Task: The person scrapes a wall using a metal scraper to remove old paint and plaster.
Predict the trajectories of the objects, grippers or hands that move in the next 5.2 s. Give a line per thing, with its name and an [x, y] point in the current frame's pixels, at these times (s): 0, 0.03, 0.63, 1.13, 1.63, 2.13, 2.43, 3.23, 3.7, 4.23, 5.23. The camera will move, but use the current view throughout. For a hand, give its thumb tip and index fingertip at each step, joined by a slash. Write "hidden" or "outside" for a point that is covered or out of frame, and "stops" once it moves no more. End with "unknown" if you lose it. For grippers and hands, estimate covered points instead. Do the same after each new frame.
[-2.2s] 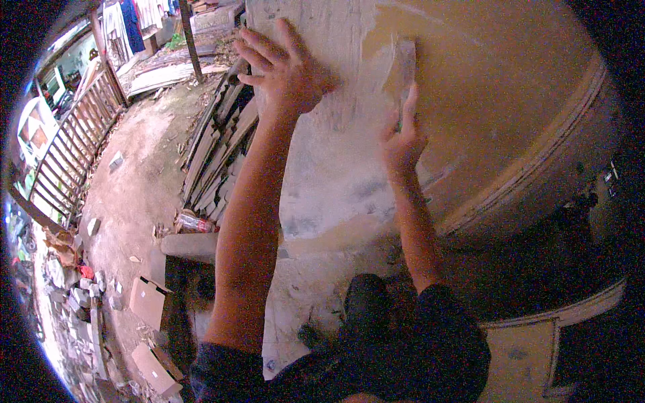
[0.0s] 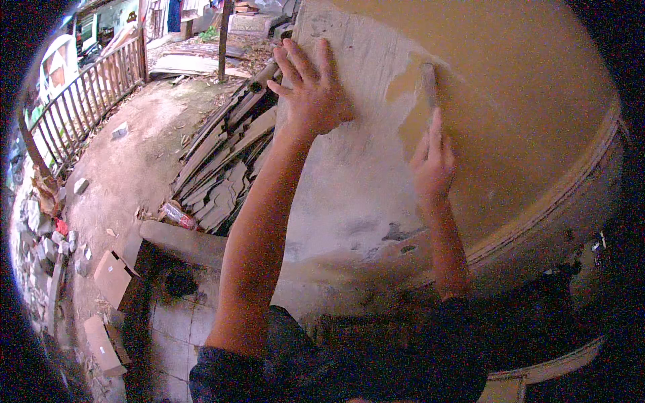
metal scraper with green handle: [432, 104] [436, 112] [438, 112] [428, 97] [428, 78] [422, 108] [402, 164] [357, 176] [351, 173] [358, 153] [363, 143]
left hand: [354, 107]/[322, 43] [355, 109]/[323, 45] [346, 106]/[316, 49] [337, 101]/[315, 45] unknown
right hand: [429, 133]/[441, 108] [430, 136]/[442, 110] [430, 134]/[439, 108] [432, 130]/[436, 105] [431, 115]/[435, 86] [424, 136]/[429, 111] [400, 183]/[408, 164] [359, 165]/[355, 171] [369, 135]/[364, 140] [381, 118]/[377, 125] [385, 110]/[379, 130]

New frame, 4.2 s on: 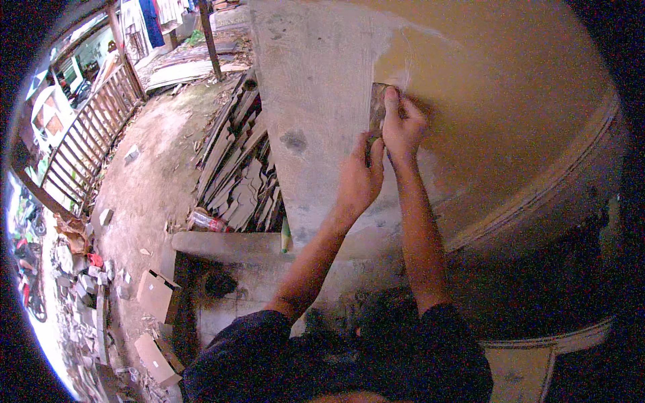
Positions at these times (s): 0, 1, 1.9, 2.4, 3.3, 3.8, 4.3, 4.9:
metal scraper with green handle: [375, 131] [379, 121] [380, 84] [377, 126] [393, 128] [359, 189] [345, 229] [379, 189]
left hand: [382, 146]/[378, 141] [382, 138]/[380, 142] [384, 107]/[382, 112] [384, 132]/[381, 132] [388, 147]/[387, 142] [366, 188]/[364, 203] [347, 232]/[345, 236] [347, 171]/[344, 162]
right hand: [393, 90]/[390, 97] [396, 81]/[394, 102] [398, 49]/[393, 67] [397, 74]/[395, 100] [408, 94]/[396, 103] [377, 164]/[370, 170] [333, 268]/[332, 270] [376, 218]/[390, 199]

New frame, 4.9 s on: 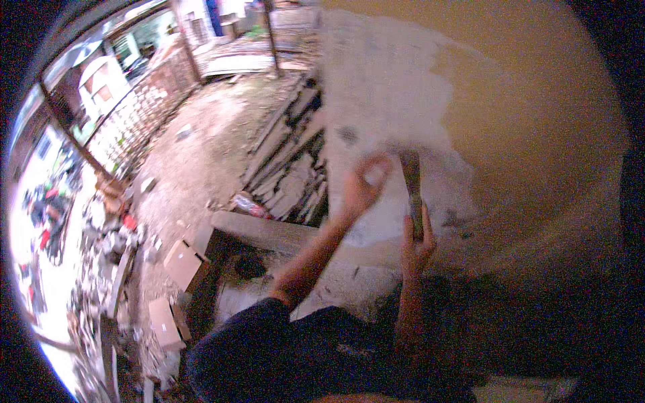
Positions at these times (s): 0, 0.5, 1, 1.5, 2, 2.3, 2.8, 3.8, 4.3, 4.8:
metal scraper with green handle: [414, 193] [440, 146] [451, 139] [456, 138] [459, 131] [462, 119] [462, 133] [461, 136] [461, 130] [468, 125]
left hand: [387, 171]/[385, 162] [415, 100]/[396, 70] [411, 100]/[398, 72] [411, 101]/[398, 74] stops
right hand: [408, 219]/[423, 205] [434, 175]/[452, 157] [445, 166]/[462, 150] [450, 166]/[467, 151] [452, 161]/[469, 145] [456, 153]/[474, 137] [459, 157]/[477, 139] [459, 163]/[476, 145] [461, 160]/[478, 140] [464, 157]/[481, 138]

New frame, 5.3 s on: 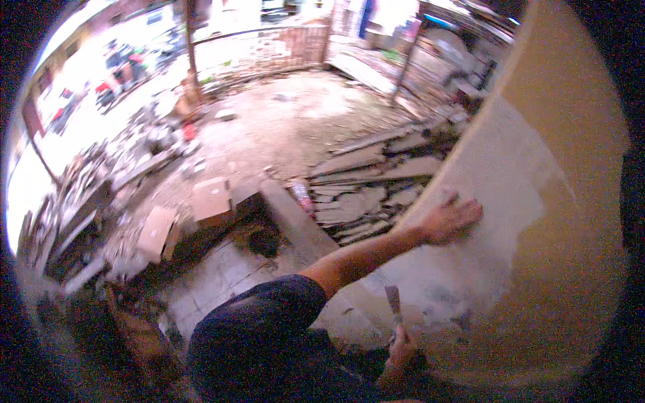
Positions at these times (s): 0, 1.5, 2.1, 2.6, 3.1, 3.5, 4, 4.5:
metal scraper with green handle: [397, 315] [592, 197] [600, 179] [588, 168] [587, 166] [587, 165] [586, 163] [584, 159]
left hand: [463, 230]/[477, 211] [517, 119]/[521, 84] [516, 121]/[518, 84] [505, 112]/[505, 77] [523, 130]/[527, 84] [528, 151]/[533, 108] [523, 121]/[525, 85] [517, 117]/[518, 82]

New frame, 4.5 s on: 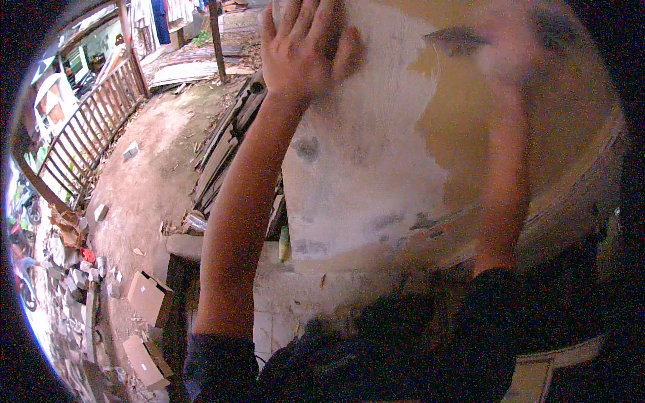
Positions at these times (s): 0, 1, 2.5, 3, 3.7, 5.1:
metal scraper with green handle: [494, 37] [543, 41] [494, 32] [481, 28] [523, 26] [496, 48]
right hand: [539, 7]/[532, 7] outside/[548, 10] outside/[530, 16] outside outside/[520, 7] [521, 12]/[522, 20]

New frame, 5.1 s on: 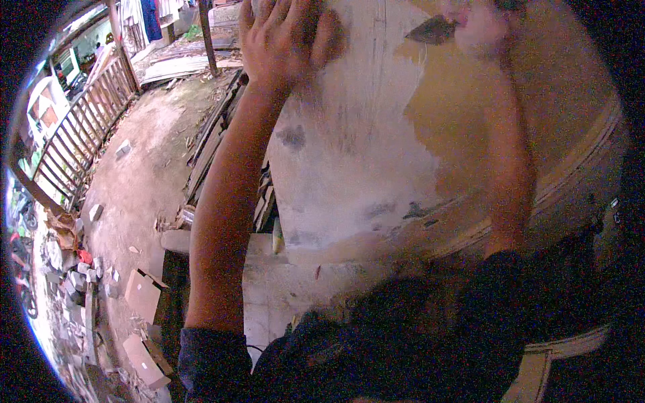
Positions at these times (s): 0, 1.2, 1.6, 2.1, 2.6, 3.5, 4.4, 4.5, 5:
metal scraper with green handle: [460, 20] [485, 27] [482, 12] [475, 14] [512, 13] [498, 10] [493, 21] [459, 15] [465, 18]
left hand: [320, 13]/outside [323, 12]/outside [319, 7]/outside [329, 2]/outside [319, 2]/outside outside [321, 2]/outside [321, 2]/outside [305, 3]/outside
right hand: outside [509, 0]/[515, 9] outside outside outside outside [494, 3]/[497, 8] outside/[468, 8] [440, 6]/outside

